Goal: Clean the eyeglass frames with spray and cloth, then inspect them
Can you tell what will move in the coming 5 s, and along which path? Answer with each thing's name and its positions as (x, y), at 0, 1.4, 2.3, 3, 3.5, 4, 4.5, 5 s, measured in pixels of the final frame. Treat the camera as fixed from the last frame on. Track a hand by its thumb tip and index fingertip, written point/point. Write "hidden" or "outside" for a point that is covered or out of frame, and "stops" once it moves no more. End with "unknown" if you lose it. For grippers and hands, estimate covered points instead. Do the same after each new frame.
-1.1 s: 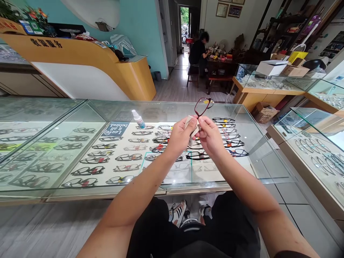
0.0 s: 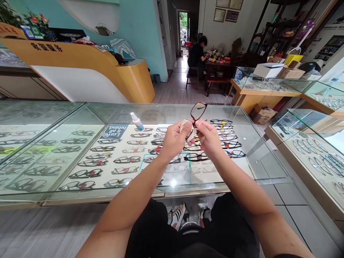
dark red eyeglasses with yellow tag: (194, 122) (191, 155) (187, 129) (191, 130) (192, 132) (190, 131) (192, 132) (193, 131)
beige cleaning cloth: (188, 131) (182, 155) (179, 127) (183, 127) (183, 141) (185, 131) (184, 133) (186, 134)
left hand: (194, 122)/(196, 127) (193, 143)/(192, 149) (182, 117)/(183, 116) (188, 120)/(188, 120) (191, 128)/(189, 127) (190, 126)/(188, 124) (187, 123)/(187, 124) (188, 123)/(188, 124)
right hand: (195, 123)/(192, 130) (200, 160)/(189, 158) (188, 127)/(189, 127) (190, 127)/(189, 131) (191, 127)/(193, 134) (190, 129)/(190, 134) (190, 128)/(190, 135) (192, 126)/(192, 133)

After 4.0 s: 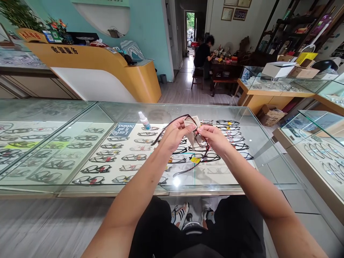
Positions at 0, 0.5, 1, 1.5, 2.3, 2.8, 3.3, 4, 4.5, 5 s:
dark red eyeglasses with yellow tag: (197, 131) (199, 132) (200, 131) (199, 131) (197, 131) (198, 133) (191, 144) (210, 125) (211, 123) (213, 122)
beige cleaning cloth: (191, 131) (190, 133) (193, 135) (193, 133) (190, 133) (187, 137) (179, 154) (174, 157) (124, 155) (127, 153)
left hand: (197, 126)/(194, 124) (194, 123)/(194, 124) (195, 123)/(194, 123) (193, 120)/(193, 123) (197, 124)/(193, 123) (187, 117)/(189, 118) (181, 134)/(181, 130) (174, 136)/(170, 134) (139, 137)/(130, 137) (186, 133)/(184, 137)
right hand: (197, 129)/(196, 134) (197, 128)/(197, 135) (199, 126)/(198, 133) (200, 126)/(199, 133) (197, 129)/(196, 134) (199, 129)/(197, 135) (194, 141)/(190, 146) (210, 120)/(211, 127) (213, 118)/(211, 126) (212, 125)/(210, 130)

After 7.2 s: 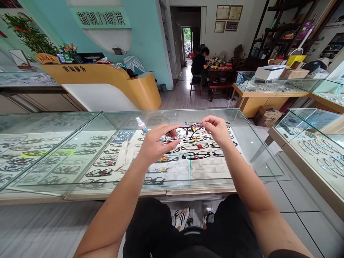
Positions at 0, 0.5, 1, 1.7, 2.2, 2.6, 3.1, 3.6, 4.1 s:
dark red eyeglasses with yellow tag: (190, 128) (184, 113) (183, 58) (181, 64) (178, 69) (181, 73) (180, 69) (178, 70) (179, 74)
left hand: (181, 140)/(183, 127) (172, 120)/(165, 105) (166, 75)/(144, 45) (168, 77)/(152, 57) (172, 85)/(150, 65) (174, 87)/(153, 67) (168, 79)/(154, 65) (167, 81)/(153, 67) (169, 82)/(153, 68)
right hand: (203, 124)/(202, 126) (196, 120)/(200, 111) (202, 72)/(213, 39) (201, 75)/(210, 49) (196, 83)/(210, 48) (194, 83)/(204, 61) (196, 81)/(208, 56) (195, 82)/(202, 65) (195, 83)/(201, 68)

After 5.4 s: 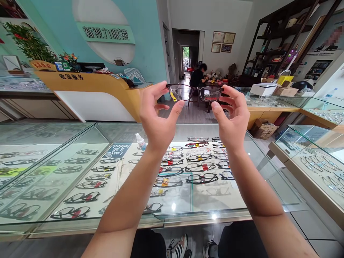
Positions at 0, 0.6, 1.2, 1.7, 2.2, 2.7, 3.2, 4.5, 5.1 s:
dark red eyeglasses with yellow tag: (196, 93) (186, 92) (190, 97) (189, 95) (186, 94) (190, 96) stops
left hand: (185, 103)/(167, 84) (181, 102)/(158, 80) (186, 107)/(163, 88) (181, 102)/(165, 88) (179, 103)/(158, 85) (184, 104)/(160, 89) (187, 106)/(164, 91) (186, 106)/(166, 92) (189, 104)/(165, 88)
right hand: (213, 105)/(221, 85) (206, 109)/(212, 84) (206, 108)/(212, 87) (209, 109)/(215, 85) (207, 112)/(213, 86) (204, 110)/(211, 92) (200, 111)/(208, 95) (205, 108)/(216, 85) (203, 108)/(212, 89)

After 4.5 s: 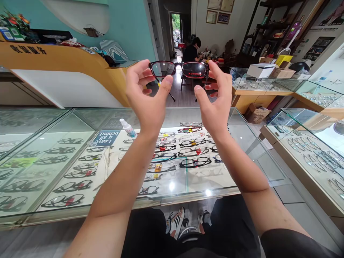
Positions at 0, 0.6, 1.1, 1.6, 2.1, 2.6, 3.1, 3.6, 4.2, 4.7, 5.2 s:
dark red eyeglasses with yellow tag: (179, 70) (179, 70) (182, 71) (181, 69) (175, 68) (182, 74) (181, 74) (181, 74) (188, 84) (189, 87) (188, 90)
left hand: (173, 82)/(147, 64) (177, 80)/(143, 57) (180, 80)/(145, 53) (176, 86)/(146, 57) (174, 83)/(144, 58) (182, 88)/(144, 63) (180, 95)/(141, 62) (179, 88)/(146, 56) (187, 94)/(161, 61) (192, 100)/(170, 68) (194, 96)/(172, 61)
right hand: (196, 85)/(210, 53) (193, 86)/(205, 61) (194, 86)/(203, 62) (202, 83)/(214, 53) (208, 88)/(207, 65) (208, 81)/(208, 64) (215, 74)/(210, 62) (205, 78)/(203, 65) (197, 84)/(195, 84) (192, 91)/(192, 93) (189, 91)/(190, 94)

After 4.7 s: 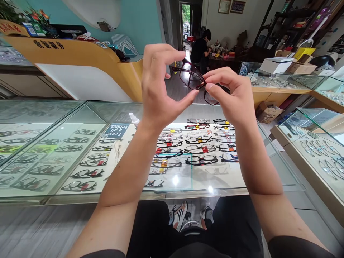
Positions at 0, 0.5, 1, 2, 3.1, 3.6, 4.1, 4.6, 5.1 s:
dark red eyeglasses with yellow tag: (201, 81) (200, 84) (201, 75) (197, 74) (172, 120) (174, 123) stops
left hand: (203, 96)/(182, 59) (206, 91)/(184, 52) (207, 87)/(203, 90) (193, 83)/(193, 86) (176, 113)/(168, 114) (173, 125)/(170, 123) (175, 125)/(175, 122) (191, 235)/(183, 235) (178, 195)/(176, 197)
right hand: (204, 85)/(204, 88) (201, 86)/(201, 88) (207, 79)/(203, 83) (194, 84)/(201, 97) (224, 106)/(240, 120) (228, 104)/(239, 119) (231, 103)/(245, 118) (236, 103)/(242, 119) (283, 179)/(287, 188)

